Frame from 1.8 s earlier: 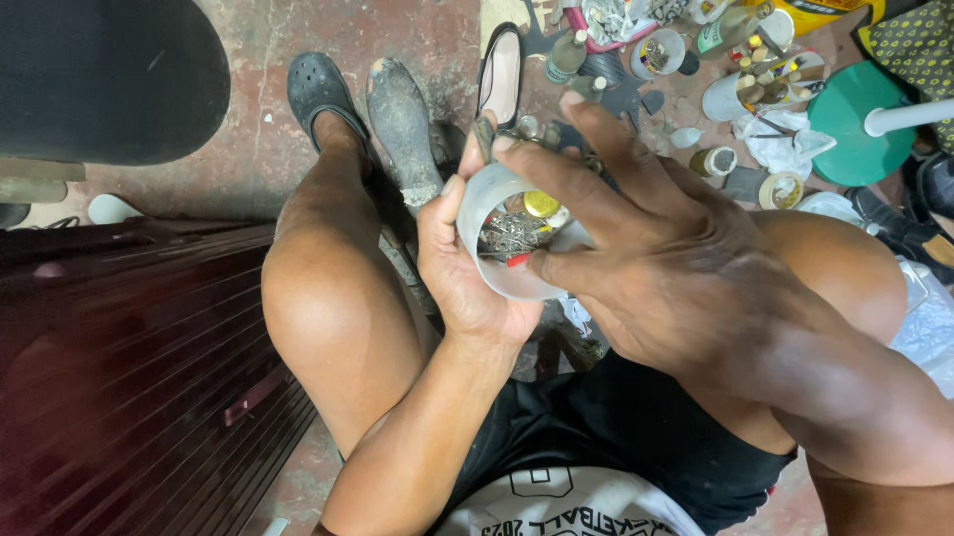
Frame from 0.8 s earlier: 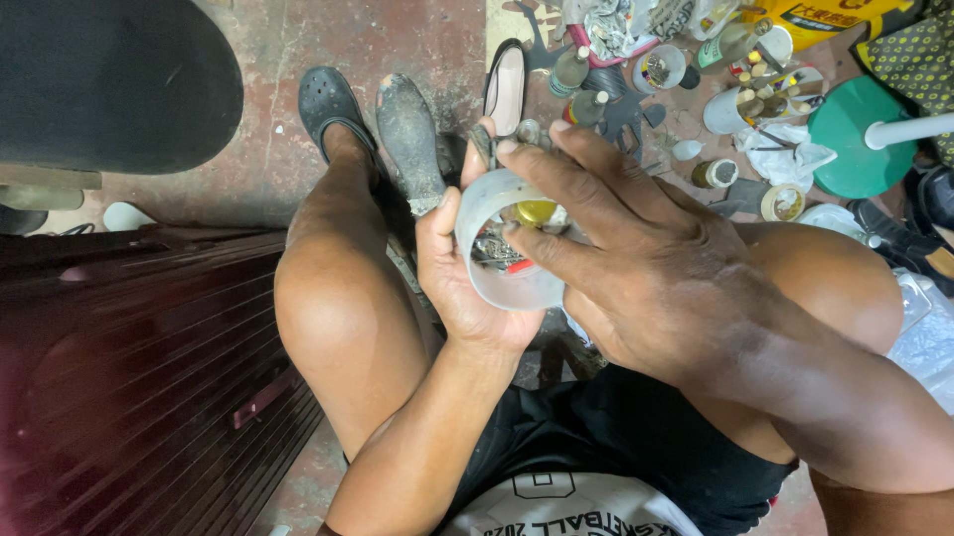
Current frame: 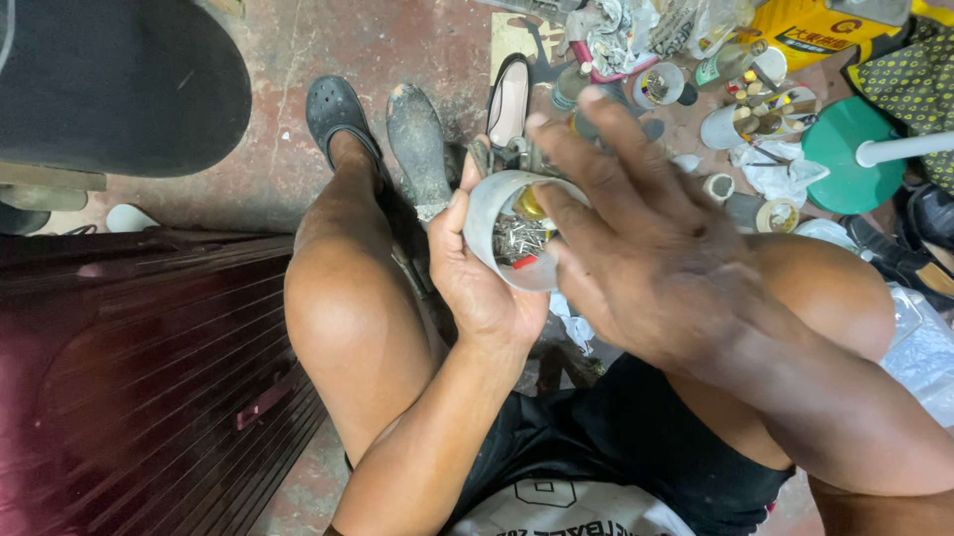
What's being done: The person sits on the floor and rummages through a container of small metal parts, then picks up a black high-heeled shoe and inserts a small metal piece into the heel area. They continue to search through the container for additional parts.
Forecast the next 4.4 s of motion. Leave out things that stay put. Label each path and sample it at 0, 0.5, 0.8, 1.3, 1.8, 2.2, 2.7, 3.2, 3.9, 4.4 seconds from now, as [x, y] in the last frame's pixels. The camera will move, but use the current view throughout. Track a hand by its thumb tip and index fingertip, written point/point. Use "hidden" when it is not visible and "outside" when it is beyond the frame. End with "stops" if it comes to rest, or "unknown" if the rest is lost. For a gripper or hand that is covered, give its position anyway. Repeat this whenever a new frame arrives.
translucent plastic cup of small metal parts: [525, 231] [526, 231] [524, 237] [521, 239] [517, 241] [517, 236] [528, 230] [529, 226] [546, 234] [543, 230]
dark metal bracket piece: [486, 156] [484, 154] [489, 156] [482, 160] [482, 155] [482, 156] [477, 158] [481, 156] [507, 161] [506, 159]
left hand: [450, 190]/[487, 145] [449, 192]/[487, 138] [447, 198]/[487, 135] [446, 203]/[482, 132] [439, 197]/[481, 125] [440, 195]/[483, 130] [454, 194]/[477, 134] [459, 194]/[478, 137] [483, 196]/[502, 140] [481, 195]/[503, 140]
right hand: [557, 257]/[544, 195] [565, 255]/[544, 190] [587, 268]/[531, 228] [564, 273]/[537, 231] [619, 230]/[595, 197] [624, 216]/[597, 182] [572, 237]/[543, 200] [573, 230]/[554, 217] [575, 237]/[583, 237] [577, 234]/[589, 231]

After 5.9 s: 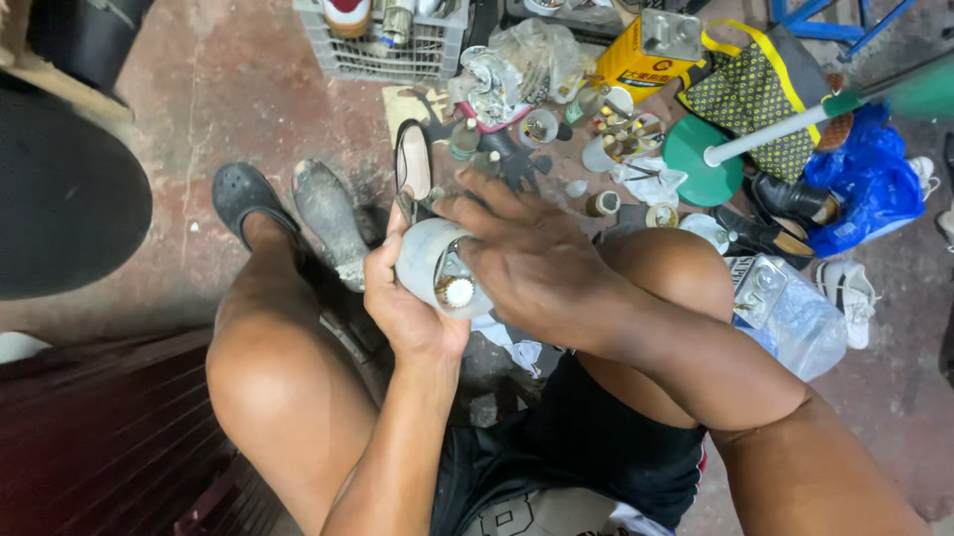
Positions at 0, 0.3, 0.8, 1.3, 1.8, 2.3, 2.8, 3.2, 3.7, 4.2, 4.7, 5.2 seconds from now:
right hand: [484, 272]/[475, 256] [487, 267]/[468, 251] [504, 286]/[488, 273] [504, 275]/[479, 261] [494, 279]/[463, 249] [492, 268]/[471, 251] [481, 266]/[463, 250] [481, 258]/[466, 248] [462, 255]/[469, 256] [459, 254]/[461, 253] [485, 273]/[462, 257] [526, 253]/[522, 248]

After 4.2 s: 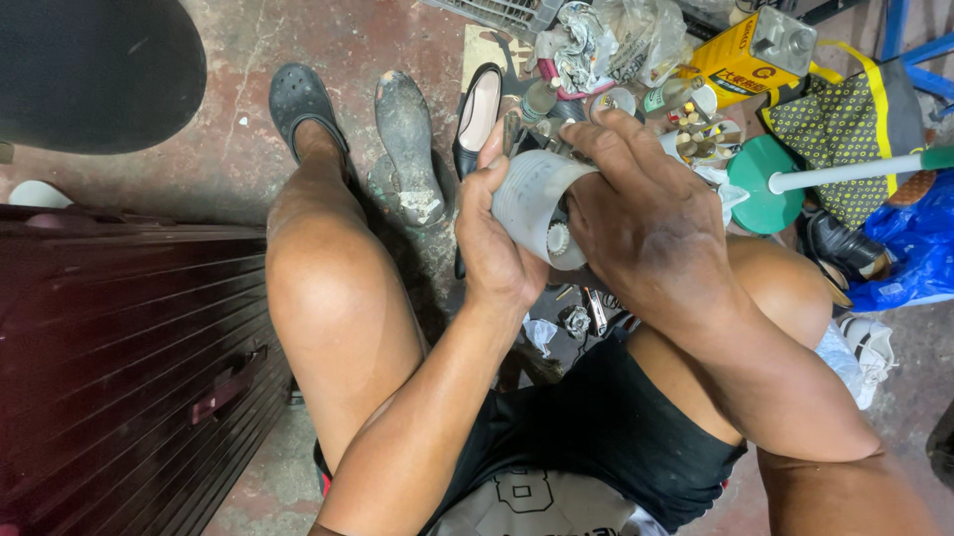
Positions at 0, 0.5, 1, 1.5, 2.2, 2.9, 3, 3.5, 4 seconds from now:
translucent plastic cup of small metal parts: [547, 208] [542, 209] [535, 210] [532, 215] [529, 218] [525, 214] stops
small thin metal pin: hidden hidden [648, 212] [655, 227] [655, 226] [665, 198] [664, 198] [656, 193] [636, 227]
left hand: [493, 163]/[509, 110] [484, 161]/[512, 108] [480, 156]/[514, 121] [482, 154]/[519, 126] [483, 159]/[517, 132] [481, 159]/[513, 134] [479, 158]/[511, 131] [476, 168]/[514, 128] [469, 163]/[507, 131]
right hand: [577, 203]/[584, 201] [605, 228]/[590, 204] [676, 212]/[670, 206] [688, 226]/[659, 219] [677, 221]/[659, 211] [685, 203]/[651, 193] [687, 191]/[669, 182] [679, 190]/[650, 169] [658, 221]/[653, 214]

